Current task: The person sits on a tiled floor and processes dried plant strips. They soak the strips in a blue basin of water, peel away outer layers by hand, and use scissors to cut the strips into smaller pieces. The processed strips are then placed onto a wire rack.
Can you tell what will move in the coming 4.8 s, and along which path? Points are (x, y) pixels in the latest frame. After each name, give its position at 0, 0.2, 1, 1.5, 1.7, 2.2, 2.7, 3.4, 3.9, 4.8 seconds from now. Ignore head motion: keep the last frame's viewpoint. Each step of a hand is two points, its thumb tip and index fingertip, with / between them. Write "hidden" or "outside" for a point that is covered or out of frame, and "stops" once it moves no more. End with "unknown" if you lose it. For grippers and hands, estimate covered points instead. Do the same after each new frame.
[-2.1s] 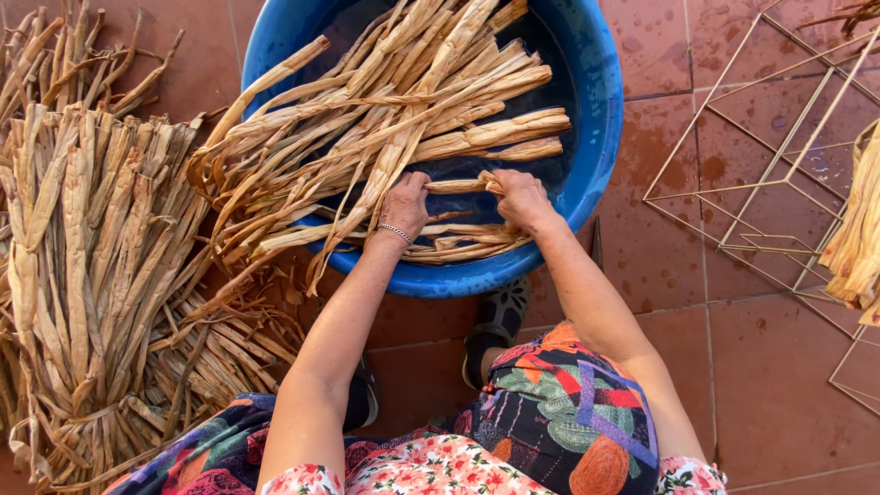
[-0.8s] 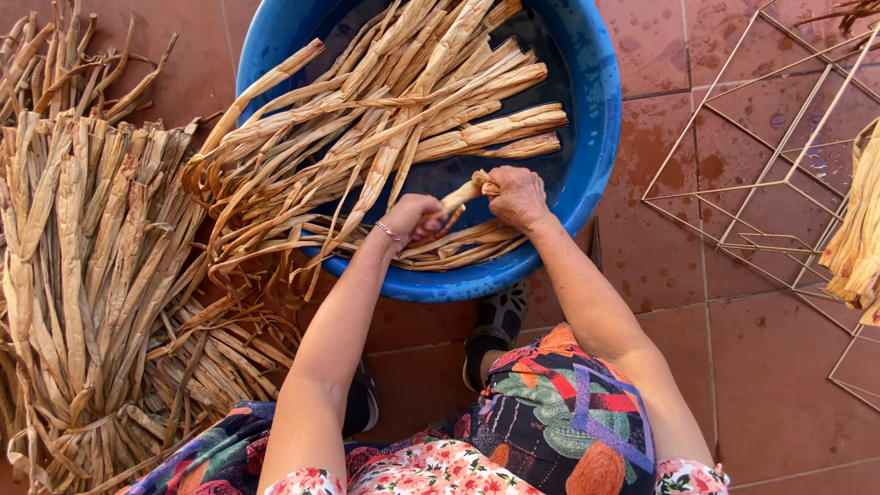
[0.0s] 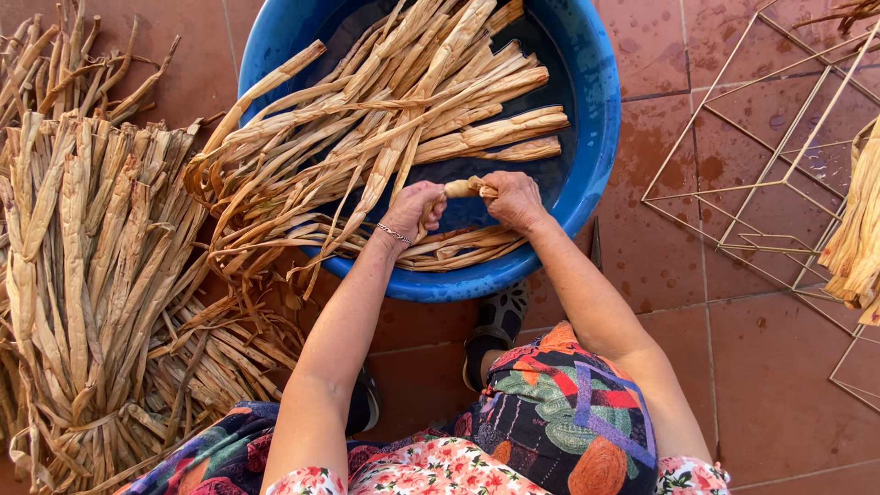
small bunch of tan plant strips: (465, 243) (465, 245) (464, 247) (469, 249) (470, 250) (472, 249) (482, 219) (476, 237) (538, 189) (531, 180)
left hand: (446, 183)/(442, 193) (443, 179)/(435, 172) (469, 208)/(465, 185) (475, 206)/(472, 193) (464, 199)/(464, 190) (464, 194)/(462, 171) (446, 212)/(443, 206) (454, 208)/(458, 172) (531, 185)/(518, 194) (472, 248)/(459, 255)
right hand: (477, 186)/(473, 183) (471, 192)/(472, 185) (475, 190)/(479, 191) (472, 195)/(475, 193) (469, 195)/(472, 195) (470, 172)/(468, 173) (566, 125)/(553, 131) (506, 135)/(503, 138) (619, 74)/(604, 85) (734, 40)/(717, 48)

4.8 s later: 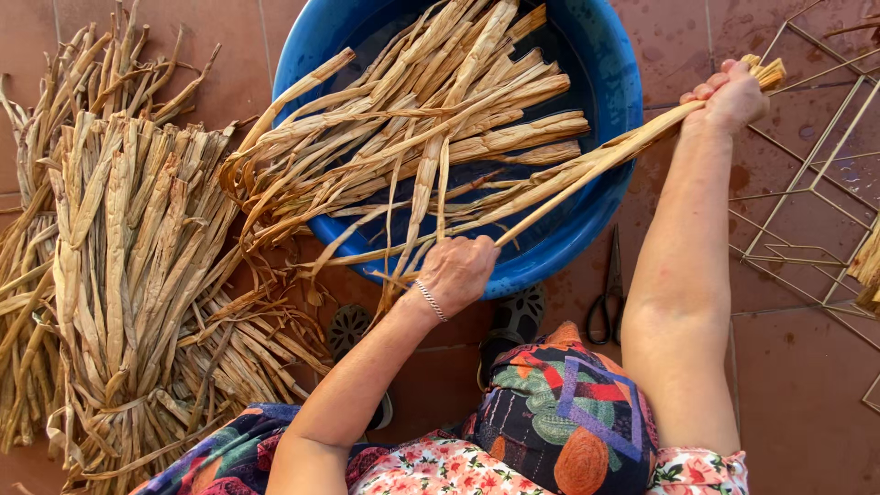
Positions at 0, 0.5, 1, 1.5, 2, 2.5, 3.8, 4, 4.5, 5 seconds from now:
small bunch of tan plant strips: (550, 187) (499, 215) (503, 220) (519, 214) (531, 196) (555, 150) (498, 224) stops
left hand: (490, 253)/(476, 260) (461, 232)/(471, 186) (480, 229)/(467, 221) (506, 181)/(500, 158) (529, 162)/(523, 164) (539, 162)/(525, 168) (475, 183)/(476, 176) (469, 178)/(469, 162) (484, 198)/(481, 200) (478, 199)/(475, 205)
right hand: (761, 51)/(744, 58) (552, 128)/(563, 117) (533, 129)/(542, 134) (526, 146)/(531, 139) (546, 138)/(539, 131) (625, 52)/(618, 61) (529, 191)/(526, 181) (530, 198)/(521, 190) (522, 187)/(522, 178) (519, 195)/(525, 188)

